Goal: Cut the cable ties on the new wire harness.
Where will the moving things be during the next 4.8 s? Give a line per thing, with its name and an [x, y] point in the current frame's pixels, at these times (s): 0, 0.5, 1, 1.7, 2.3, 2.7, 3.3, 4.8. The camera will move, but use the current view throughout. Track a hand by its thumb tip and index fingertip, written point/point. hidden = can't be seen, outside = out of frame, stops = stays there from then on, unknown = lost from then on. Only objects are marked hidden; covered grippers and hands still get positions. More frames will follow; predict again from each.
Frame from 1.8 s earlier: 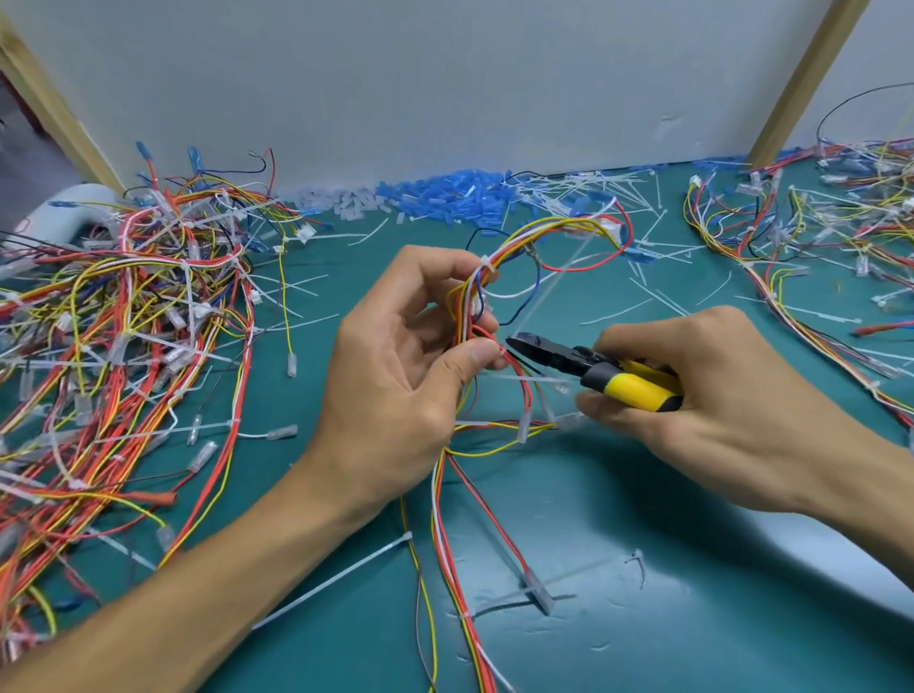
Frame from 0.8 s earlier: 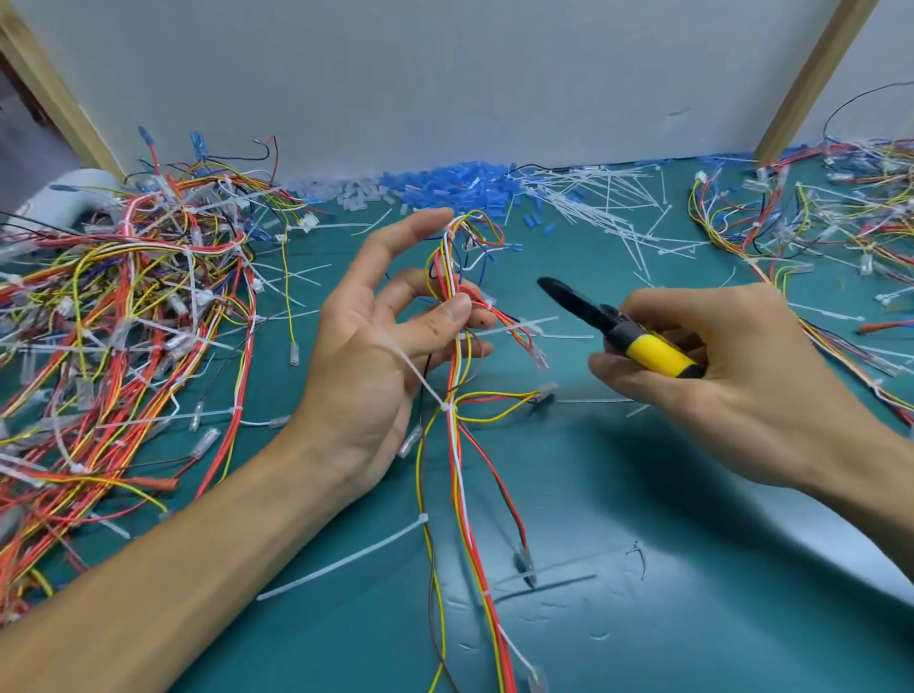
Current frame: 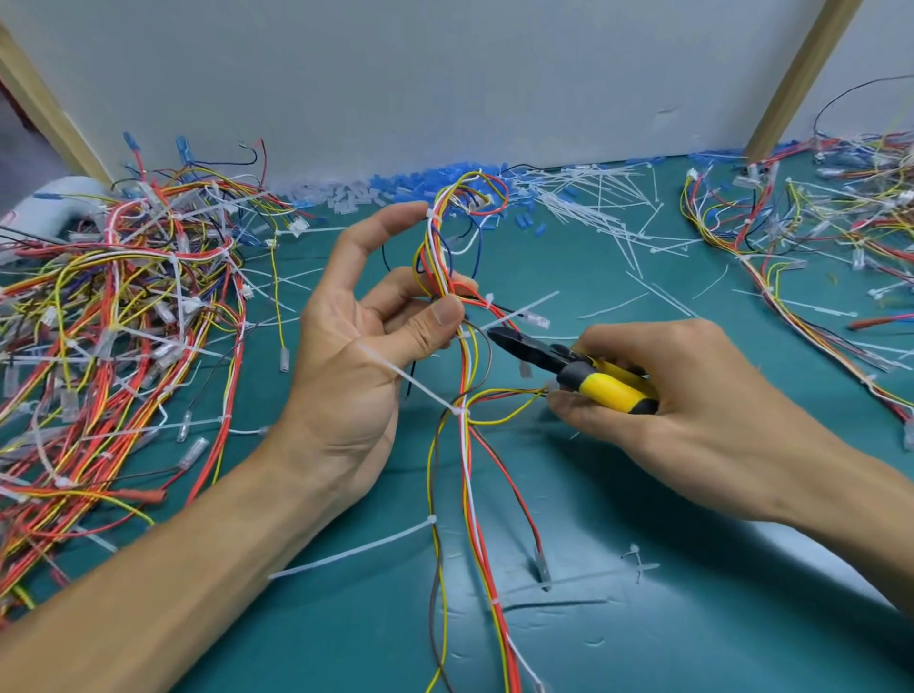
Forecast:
yellow and black wire cutters: [578, 372] [577, 369] [593, 347] [592, 355] [584, 356] [584, 374] [579, 373] [600, 377]
red, yellow and white wire harness: [463, 410] [472, 423] [501, 400] [487, 411] [512, 384] [525, 389] [525, 411] [550, 411]
left hand: [471, 308]/[431, 213] [481, 317]/[443, 242] [458, 352]/[438, 248] [471, 312]/[449, 262] [474, 308]/[419, 232] [481, 320]/[425, 235] [496, 330]/[437, 258] [478, 297]/[469, 292]
right hand: [555, 403]/[590, 406] [560, 400]/[595, 405] [591, 371]/[615, 368] [594, 378]/[621, 374] [561, 386]/[600, 400] [553, 412]/[623, 430] [560, 411]/[599, 421] [570, 426]/[604, 434]

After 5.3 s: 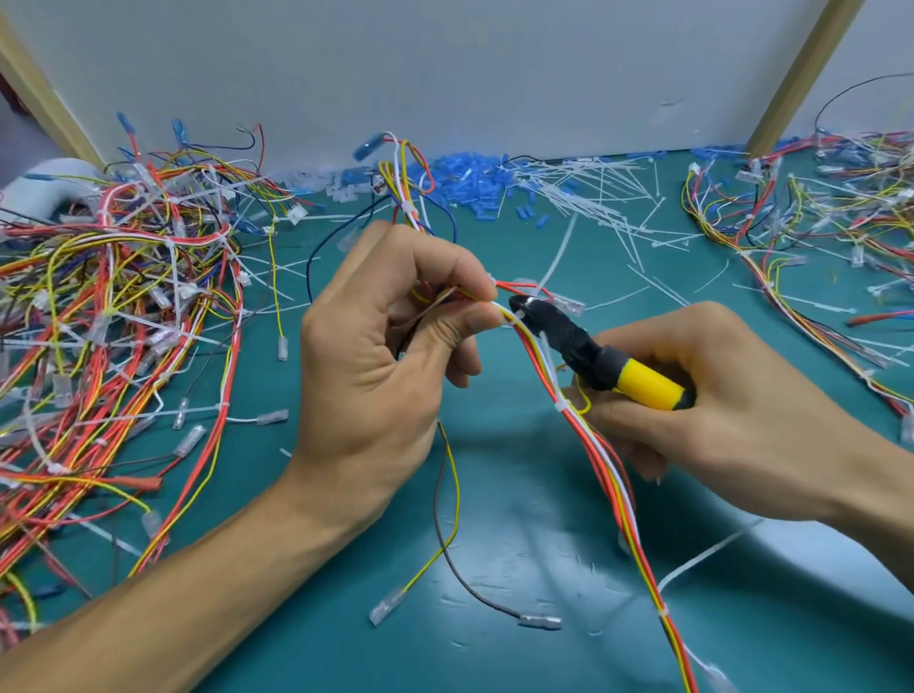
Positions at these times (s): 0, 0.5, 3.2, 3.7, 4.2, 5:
left hand: [486, 287]/[476, 283] [495, 292]/[482, 285] [511, 292]/[454, 281] unknown

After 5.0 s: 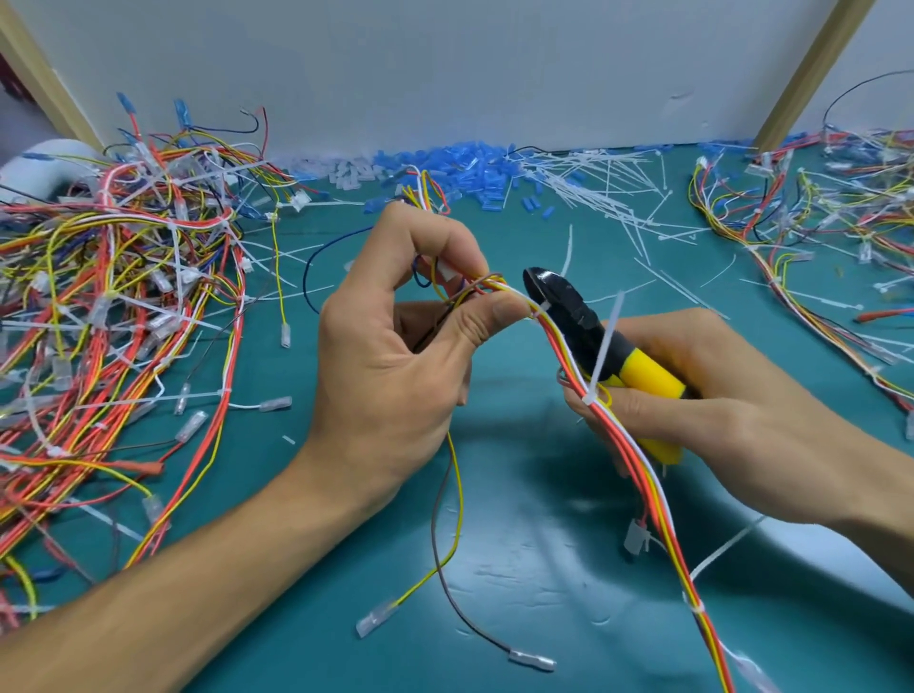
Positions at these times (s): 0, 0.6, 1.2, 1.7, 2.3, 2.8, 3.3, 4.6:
yellow and black wire cutters: hidden hidden [639, 313] [661, 295] [657, 318] [720, 249] [733, 248] [645, 288]
red, yellow and white wire harness: hidden hidden [483, 392] [499, 397] [560, 409] [589, 383] [591, 342] [567, 366]

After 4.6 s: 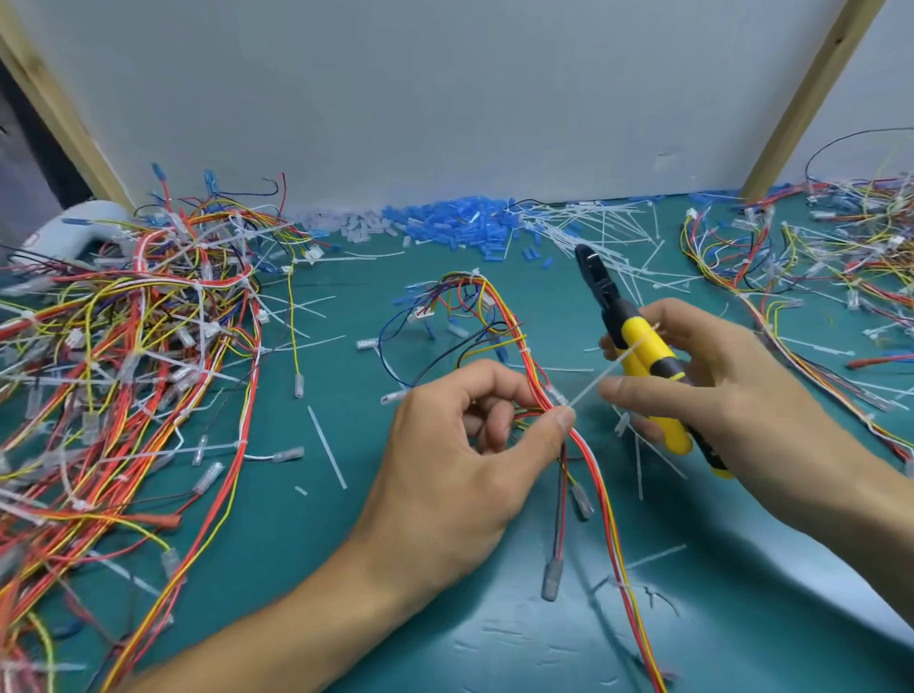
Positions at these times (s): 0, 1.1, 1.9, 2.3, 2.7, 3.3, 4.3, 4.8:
yellow and black wire cutters: [640, 346] [594, 387] [620, 405] [622, 414] [630, 421] [621, 415] [615, 408] [611, 412]
red, yellow and white wire harness: [568, 421] [519, 365] [537, 357] [552, 394] [561, 401] [565, 409] [545, 417] [550, 405]
left hand: [573, 412]/[550, 410] [489, 331]/[476, 342] [498, 348]/[487, 370] [532, 384]/[504, 408] [537, 390]/[502, 418] [530, 396]/[496, 419] [516, 403]/[493, 414] [520, 390]/[484, 408]
right hand: [602, 393]/[610, 356] [572, 451]/[570, 369] [669, 473]/[585, 467] [606, 448]/[637, 468] [608, 468]/[648, 473] [612, 473]/[640, 477] [606, 446]/[603, 430] [601, 476]/[602, 459]

